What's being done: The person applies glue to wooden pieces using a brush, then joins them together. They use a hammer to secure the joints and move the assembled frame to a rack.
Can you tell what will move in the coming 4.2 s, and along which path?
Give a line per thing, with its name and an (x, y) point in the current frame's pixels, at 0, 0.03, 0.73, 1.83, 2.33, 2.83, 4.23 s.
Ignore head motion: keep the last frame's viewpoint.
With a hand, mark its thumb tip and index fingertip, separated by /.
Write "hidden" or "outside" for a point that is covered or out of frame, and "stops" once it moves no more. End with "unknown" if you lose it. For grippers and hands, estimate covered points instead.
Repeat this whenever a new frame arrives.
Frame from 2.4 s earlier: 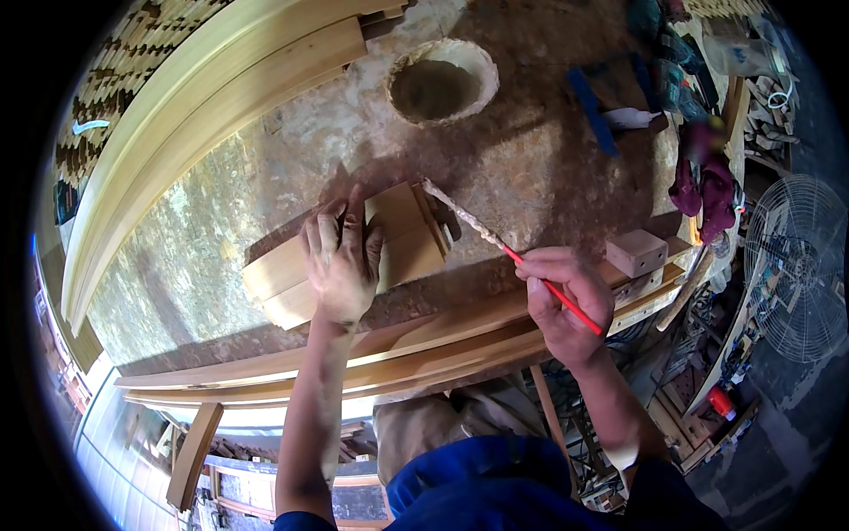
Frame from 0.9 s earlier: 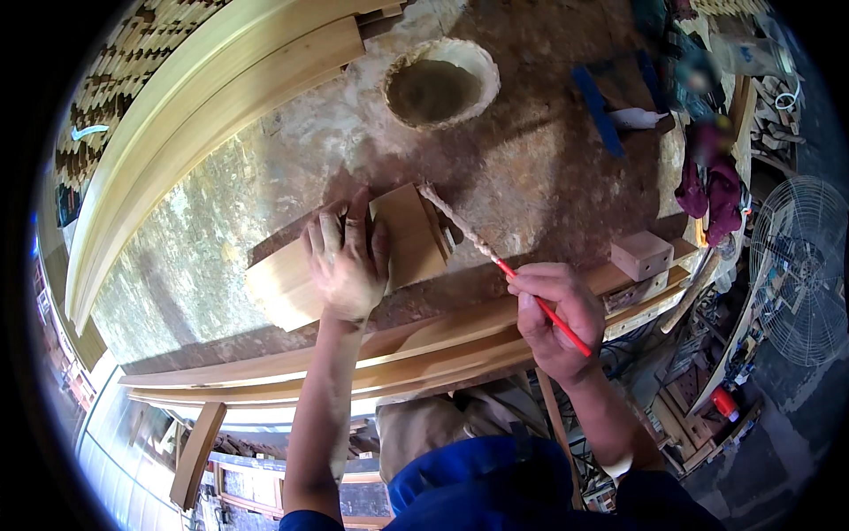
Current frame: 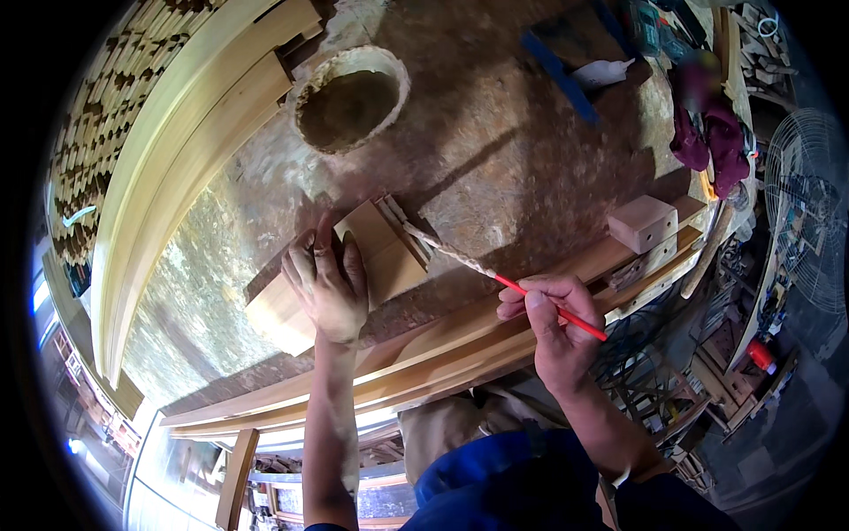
red-handled glue brush: (501, 279) (501, 279) (481, 298) (219, 278) (205, 288) (227, 322) (204, 279)
left hand: (346, 244)/(328, 212) (346, 244)/(328, 212) (346, 243)/(329, 213) (367, 220)/(364, 207) (371, 217)/(370, 207) (376, 220)/(376, 208) (377, 218)/(381, 209)
right hand: (536, 294)/(525, 287) (534, 296)/(524, 288) (507, 333)/(503, 321) (196, 267)/(202, 264) (186, 281)/(190, 278) (203, 311)/(208, 309) (183, 269)/(183, 272)

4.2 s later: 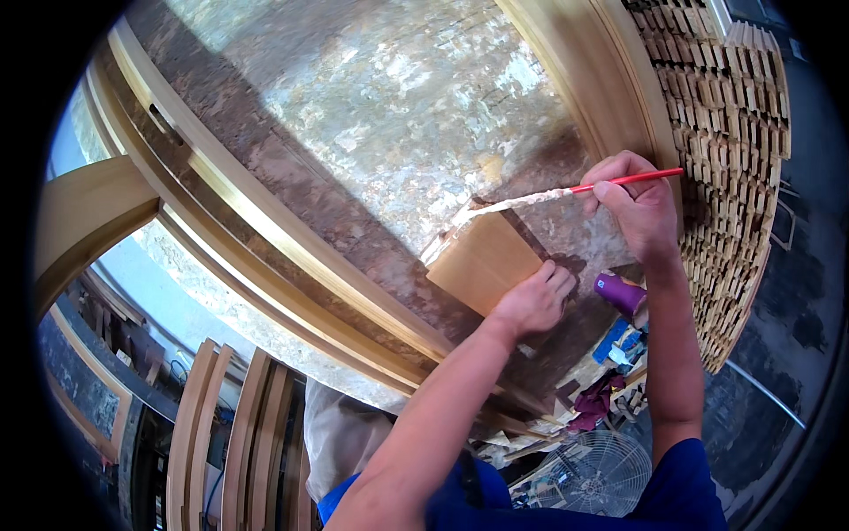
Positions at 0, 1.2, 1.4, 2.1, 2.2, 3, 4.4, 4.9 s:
red-handled glue brush: (573, 190) (526, 201) (507, 210) (696, 366) (680, 353) (688, 289) (621, 198) (526, 190)
purple paper glue cup: (622, 295) (622, 295) (622, 295) (622, 295) (622, 295) (558, 229) (370, 92) (370, 92)
left hand: (558, 305)/(551, 298) (561, 304)/(566, 288) (566, 300)/(569, 284) (540, 331)/(592, 273) (579, 325)/(618, 271) (541, 225)/(570, 171) (326, 189)/(309, 129) (524, 315)/(542, 286)
right hand: (602, 182)/(600, 180) (542, 185)/(554, 195) (514, 215)/(520, 212) (696, 369)/(699, 365) (678, 356)/(681, 353) (702, 293)/(695, 290) (666, 190)/(650, 193) (536, 188)/(534, 189)

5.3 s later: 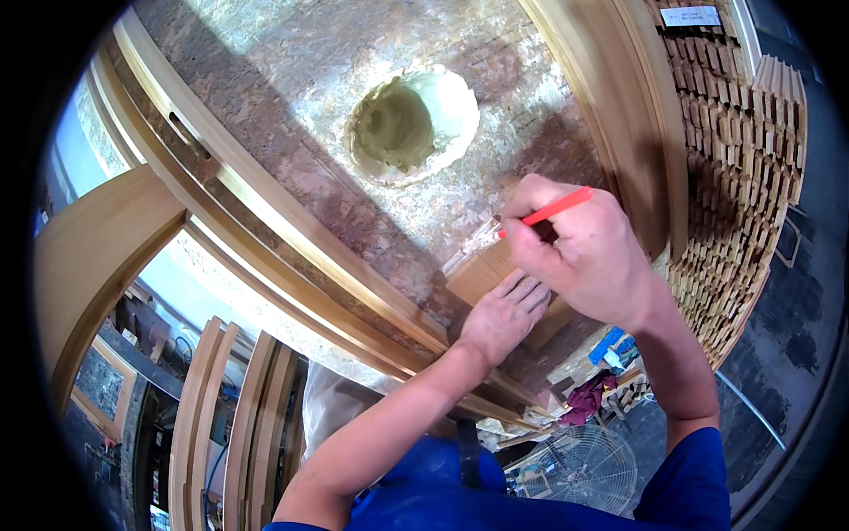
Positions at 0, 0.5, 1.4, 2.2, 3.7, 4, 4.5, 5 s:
red-handled glue brush: (525, 222) (635, 238) (629, 397) (560, 378) (555, 359) (615, 402) (506, 183) (641, 215)
purple paper glue cup: (411, 125) (411, 125) (411, 125) (411, 125) (411, 125) (411, 125) (420, 128) (429, 114)
short tenoned wooden board: (494, 305) (492, 302) (483, 296) (527, 277) (515, 284) stops
short tenoned wooden board: (523, 275) (525, 273) (558, 236) (558, 236) (558, 246) (564, 241) (571, 241) (571, 241)
left hand: (524, 323)/(541, 298) (544, 291)/(549, 273) (489, 307)/(501, 292) (524, 295)/(566, 291) (550, 270)/(583, 260) (549, 276)/(585, 256) (414, 168)/(403, 94) (418, 162)/(393, 94)
right hand: (521, 226)/(524, 224) (655, 231)/(644, 231) (628, 406)/(623, 401) (558, 395)/(559, 382) (543, 380)/(561, 376) (606, 423)/(604, 409) (496, 187)/(523, 188) (640, 261)/(645, 246)

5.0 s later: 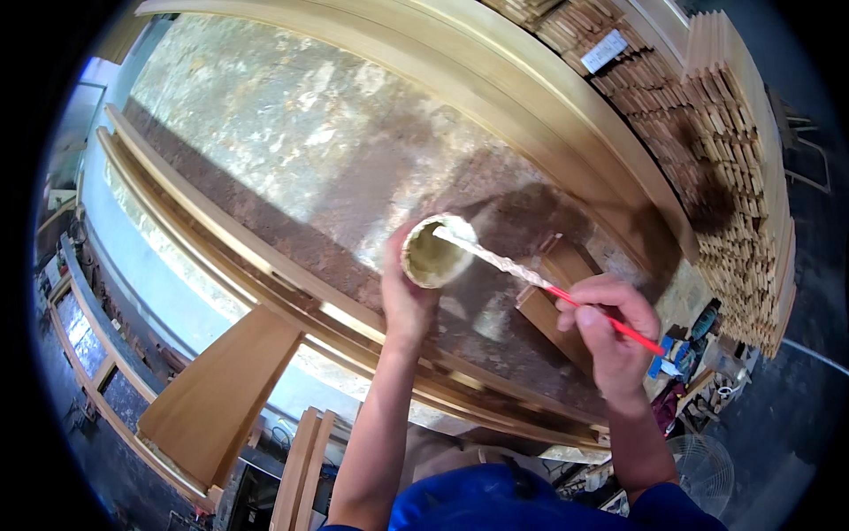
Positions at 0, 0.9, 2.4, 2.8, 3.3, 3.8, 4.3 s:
red-handled glue brush: (550, 288) (593, 272) (513, 253) (456, 233) stops
short tenoned wooden board: (554, 325) (554, 325) hidden (552, 332) (631, 483) (654, 461) (665, 439)
wooden-handled mallet: (626, 455) (626, 455) (626, 455) (626, 455) (626, 455) (626, 455) (611, 469)
left hand: (447, 271)/(415, 230) (565, 355)/(575, 330) (563, 345)/(569, 318) (540, 330)/(556, 313) (621, 486)/(611, 471) (625, 470)/(627, 454) (639, 445)/(643, 435)
right hand: (580, 306)/(577, 296) (615, 261)/(613, 262) (514, 277)/(534, 260) (578, 434)/(583, 429) (624, 483)/(640, 469) (612, 485)/(620, 481) (596, 477)/(592, 477)

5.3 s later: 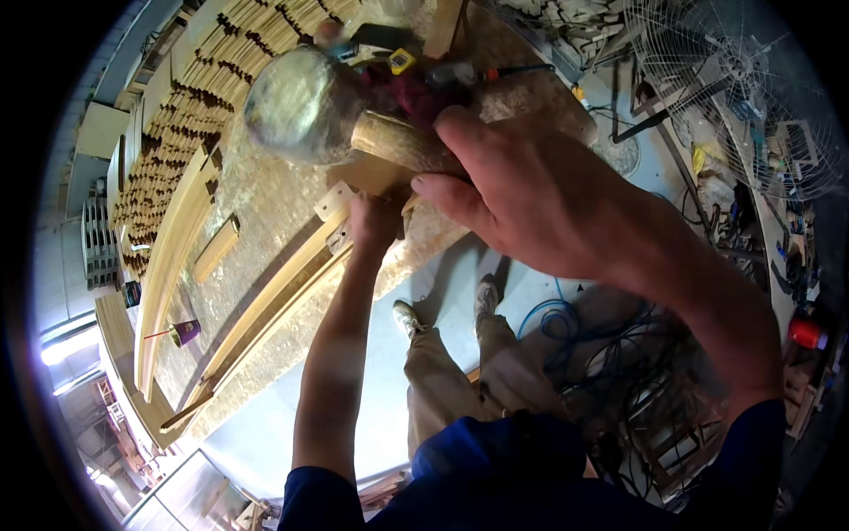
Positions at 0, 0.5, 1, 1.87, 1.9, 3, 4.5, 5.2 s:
short tenoned wooden board: (371, 175) (307, 145) (384, 184) stops
short tenoned wooden board: (216, 251) (216, 251) (216, 254) (255, 516) (257, 520) (179, 491) (173, 431) (179, 434)
wooden-handled mallet: (378, 135) (391, 151) (472, 354) (281, 409) (273, 415) (206, 406) (158, 459) (159, 462)
left hand: (410, 180)/(406, 176) (415, 191)/(409, 183) (245, 262)/(237, 246) (266, 515)/(261, 519) (270, 519)/(266, 523) (183, 492)/(181, 502) (177, 442)/(173, 436) (179, 442)/(174, 437)
right hand: (424, 187)/(456, 150) (426, 215)/(457, 181) (481, 384)/(498, 361) (288, 421)/(281, 409) (280, 427)/(274, 416) (206, 412)/(202, 410) (163, 475)/(165, 470) (162, 475)/(164, 470)

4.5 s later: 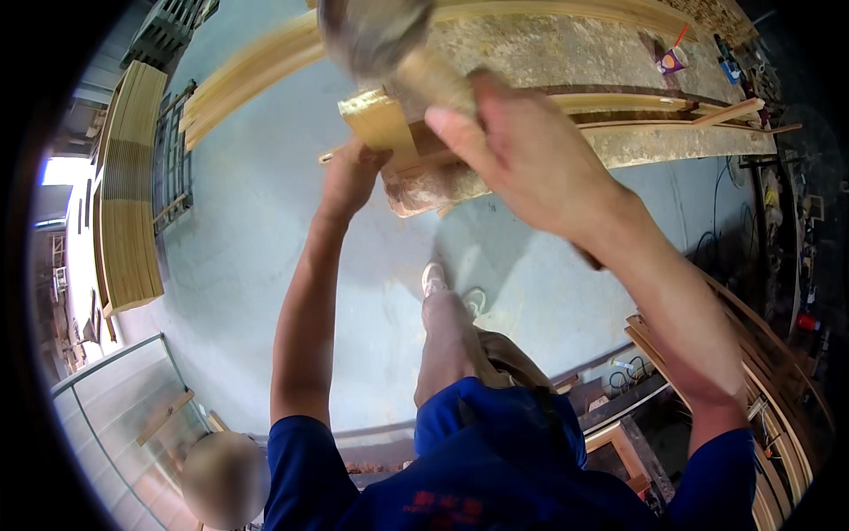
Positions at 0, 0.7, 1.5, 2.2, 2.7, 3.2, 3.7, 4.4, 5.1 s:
short tenoned wooden board: (381, 129) (393, 144) (432, 171) hidden hidden hidden hidden hidden hidden
wooden-handled mallet: (424, 73) (385, 95) (593, 211) (740, 226) (769, 187) (760, 136) hidden hidden (798, 133)
long mortised wooden rail: (604, 102) (604, 102) (604, 102) (604, 102) (604, 102) (728, 114) (764, 101) (778, 79) (789, 118)
left hand: (382, 155)/(382, 135) (387, 159)/(385, 138) (432, 237)/(427, 224) (678, 199)/(677, 195) (737, 150)/(736, 149) (728, 120)/(725, 108) (755, 111)/(753, 106) (776, 88)/(764, 72) (794, 120)/(791, 107)
right hand: (443, 116)/(476, 117) (377, 130)/(431, 119) (624, 199)/(615, 232) (749, 219)/(746, 224) (771, 191)/(772, 197) (763, 148)/(763, 146) (791, 113)/(787, 102) (805, 104)/(802, 91) (802, 120)/(800, 120)

